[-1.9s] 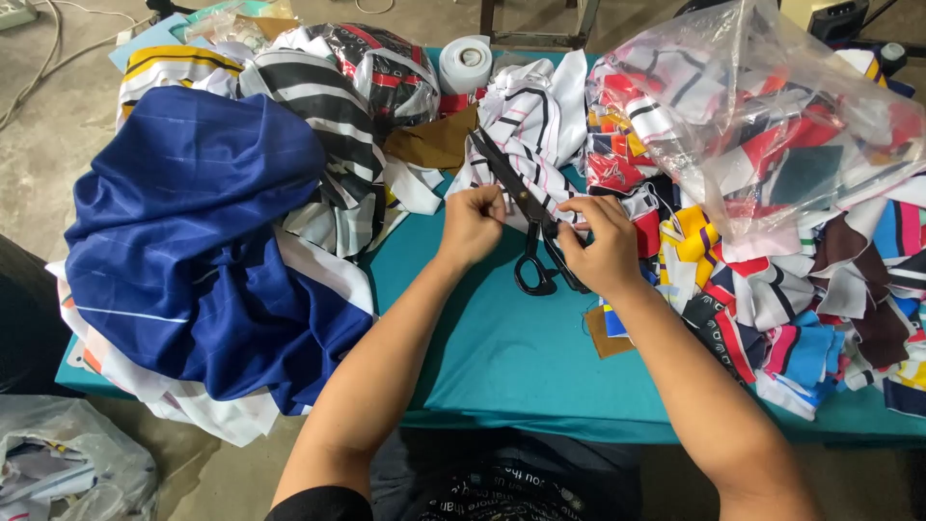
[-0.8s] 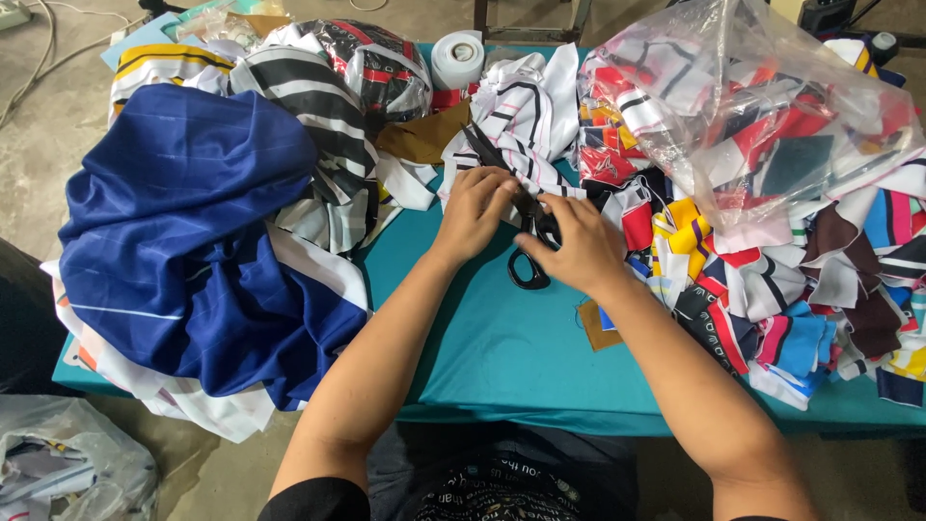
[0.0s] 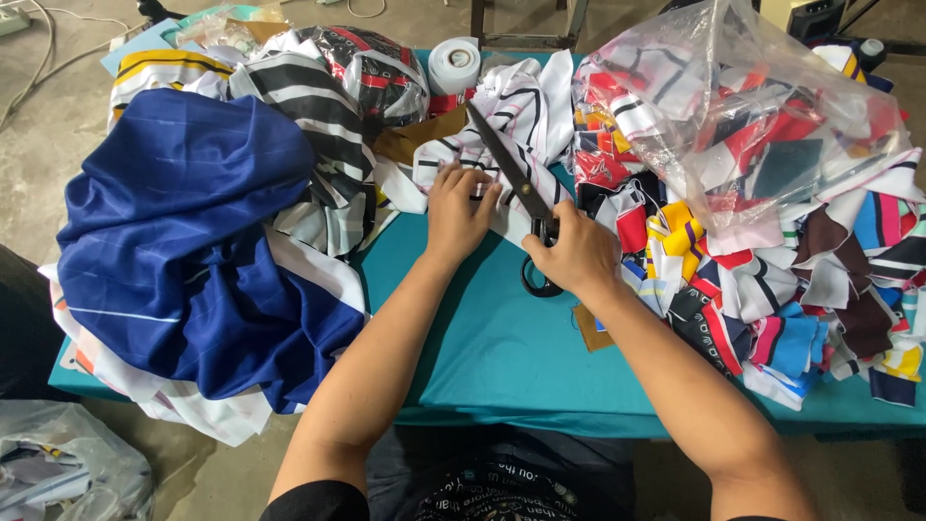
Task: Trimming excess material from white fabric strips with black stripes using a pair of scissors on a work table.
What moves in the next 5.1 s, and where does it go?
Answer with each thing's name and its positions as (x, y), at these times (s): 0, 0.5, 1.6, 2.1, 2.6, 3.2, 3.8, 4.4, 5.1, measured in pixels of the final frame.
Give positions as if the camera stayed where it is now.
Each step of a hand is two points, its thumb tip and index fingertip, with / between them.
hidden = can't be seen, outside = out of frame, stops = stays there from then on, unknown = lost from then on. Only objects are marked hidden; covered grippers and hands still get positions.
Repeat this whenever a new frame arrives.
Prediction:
large black scissors: (527, 194) (505, 200) (522, 192) (620, 156) (552, 162) (576, 156) (558, 160) (546, 171) (553, 165)
white fabric with thin black and pink stripes: (495, 145) (498, 143) (499, 158) (505, 177) (505, 180) (500, 181) (503, 183) (503, 171) (498, 174)
left hand: (498, 186)/(489, 182) (535, 209)/(529, 216) (505, 192)/(520, 213) (545, 245)/(536, 242) (497, 214)/(481, 178) (433, 200)/(425, 174) (438, 177)/(419, 179) (464, 184)/(451, 194) (483, 234)/(480, 225)
right hand: (533, 241)/(554, 227) (522, 240)/(538, 213) (507, 263)/(528, 219) (565, 204)/(607, 167) (534, 227)/(565, 175) (542, 218)/(582, 172) (543, 224)/(579, 180) (535, 236)/(569, 189) (547, 231)/(579, 183)

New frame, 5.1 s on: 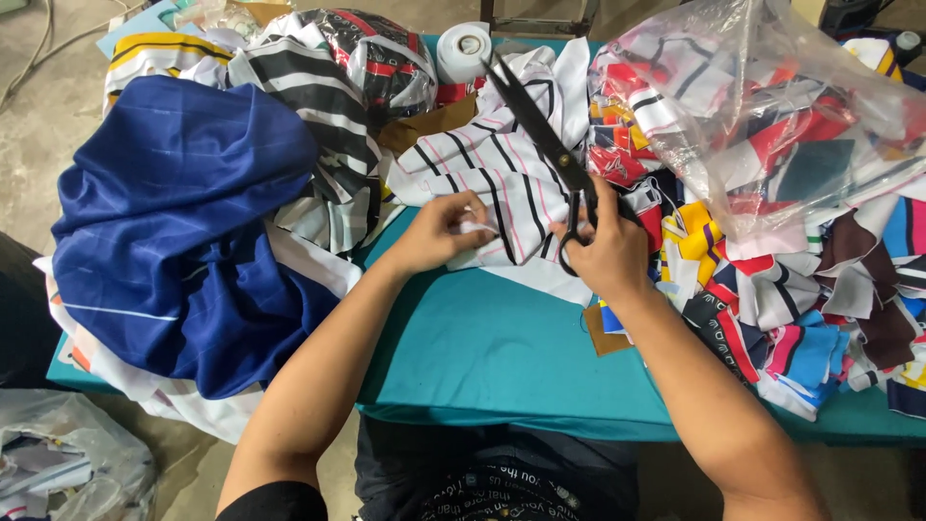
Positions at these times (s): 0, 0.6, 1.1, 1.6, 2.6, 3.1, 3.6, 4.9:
large black scissors: (561, 161) (516, 194) (571, 158) (531, 175) (554, 179) (560, 165) (578, 175) (523, 290)
white fabric with thin black and pink stripes: (503, 171) (513, 151) (499, 159) (491, 159) (494, 154) (495, 137) (495, 154) (513, 154)
left hand: (487, 232)/(485, 223) (421, 170)/(443, 153) (474, 205)/(488, 193) (482, 202)/(495, 199) (501, 205)/(512, 183) (519, 163)/(530, 155) (491, 188)/(506, 169) (490, 201)/(496, 157)
right hand: (553, 229)/(587, 180) (528, 254)/(544, 200) (567, 227)/(599, 176) (530, 244)/(556, 192) (523, 238)/(548, 215) (532, 227)/(569, 201) (545, 236)/(574, 202) (554, 348)/(512, 317)

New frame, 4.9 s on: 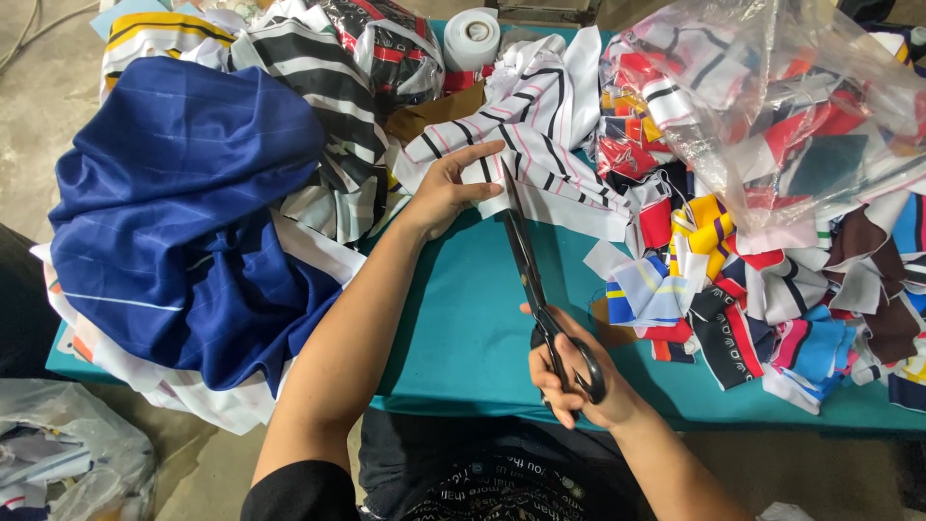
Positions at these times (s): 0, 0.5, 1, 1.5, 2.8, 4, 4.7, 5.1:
large black scissors: (531, 282) (504, 230) stops
left hand: (497, 192)/(504, 147) (476, 171)/(467, 114) (464, 158)/(454, 111) (471, 159)/(456, 109) (477, 175)/(454, 110) (468, 155)/(456, 104) (478, 170)/(458, 95) (475, 170)/(453, 97)
right hand: (562, 340)/(519, 308) (548, 281)/(501, 265) (542, 266)/(493, 258) (534, 270)/(488, 252) (517, 272)/(488, 262) (513, 276)/(488, 259) (512, 280)/(493, 259) (508, 283)/(491, 258)

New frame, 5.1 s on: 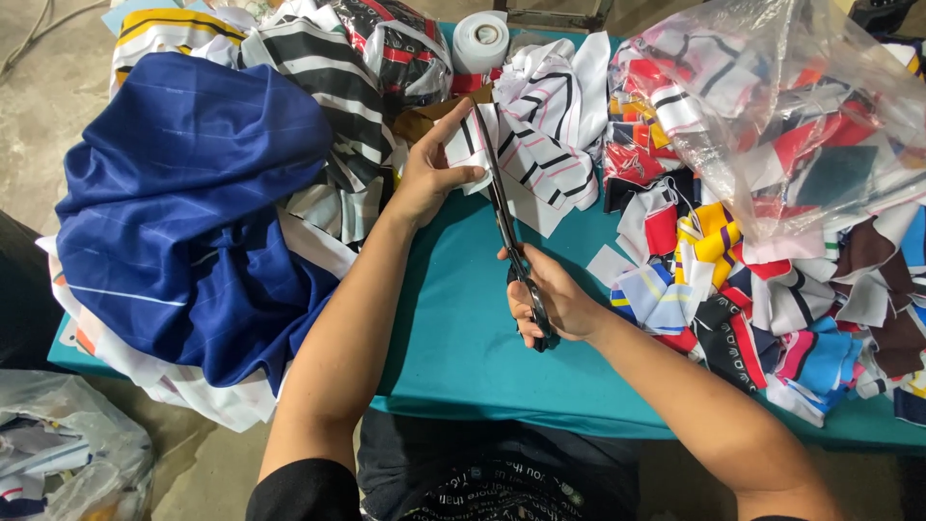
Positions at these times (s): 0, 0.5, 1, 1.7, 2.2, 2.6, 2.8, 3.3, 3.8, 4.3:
left hand: (481, 172)/(461, 99) (486, 176)/(470, 101) (477, 160)/(464, 102) (479, 160)/(469, 103) (485, 168)/(470, 102) (484, 167)/(466, 99) (472, 148)/(464, 100) (476, 163)/(464, 100) (480, 168)/(464, 97) (465, 139)/(462, 101)

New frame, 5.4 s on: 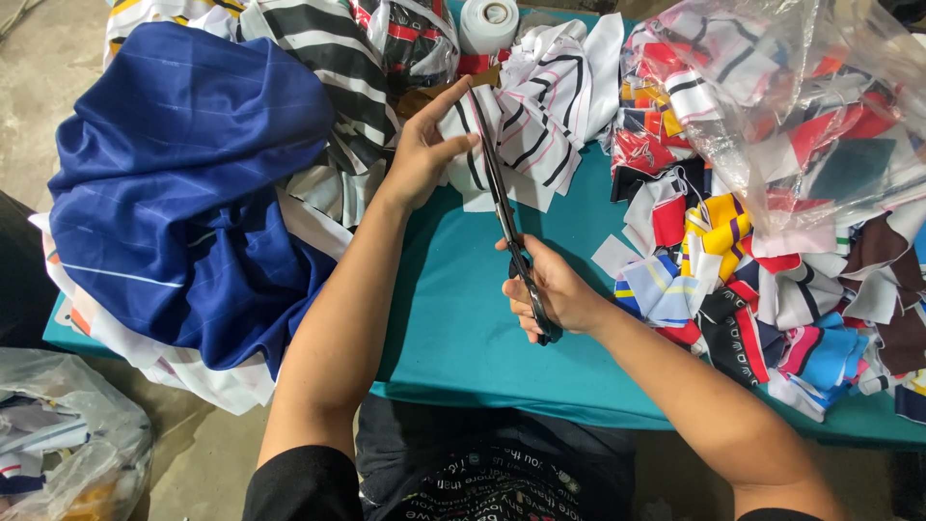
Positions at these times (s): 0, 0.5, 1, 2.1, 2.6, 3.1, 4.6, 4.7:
left hand: (476, 139)/(469, 78) (472, 128)/(463, 82) (471, 143)/(464, 80) (488, 162)/(471, 80) (469, 119)/(463, 75) (484, 154)/(471, 78) (477, 149)/(459, 75) (477, 148)/(459, 74)
right hand: (505, 285)/(495, 256) (518, 281)/(491, 247) (527, 286)/(487, 246) stops

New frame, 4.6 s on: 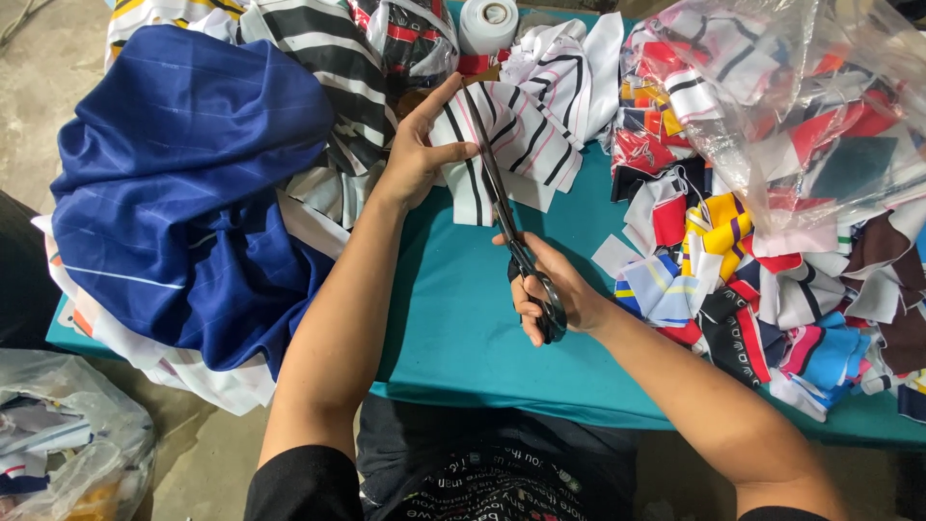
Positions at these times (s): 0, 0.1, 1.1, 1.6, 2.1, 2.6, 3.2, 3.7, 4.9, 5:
left hand: (476, 150)/(458, 76) (476, 148)/(458, 75) (476, 154)/(457, 75) (458, 116)/(454, 78) (467, 138)/(454, 76) (467, 145)/(456, 73) (475, 153)/(462, 76) stops
right hand: (532, 284)/(493, 249) (531, 283)/(492, 249) (528, 286)/(493, 243) (515, 284)/(493, 243) (522, 283)/(492, 246) (526, 281)/(492, 247) (524, 275)/(496, 233) (514, 279)/(493, 233) (526, 277)/(494, 233) (525, 277)/(494, 233)

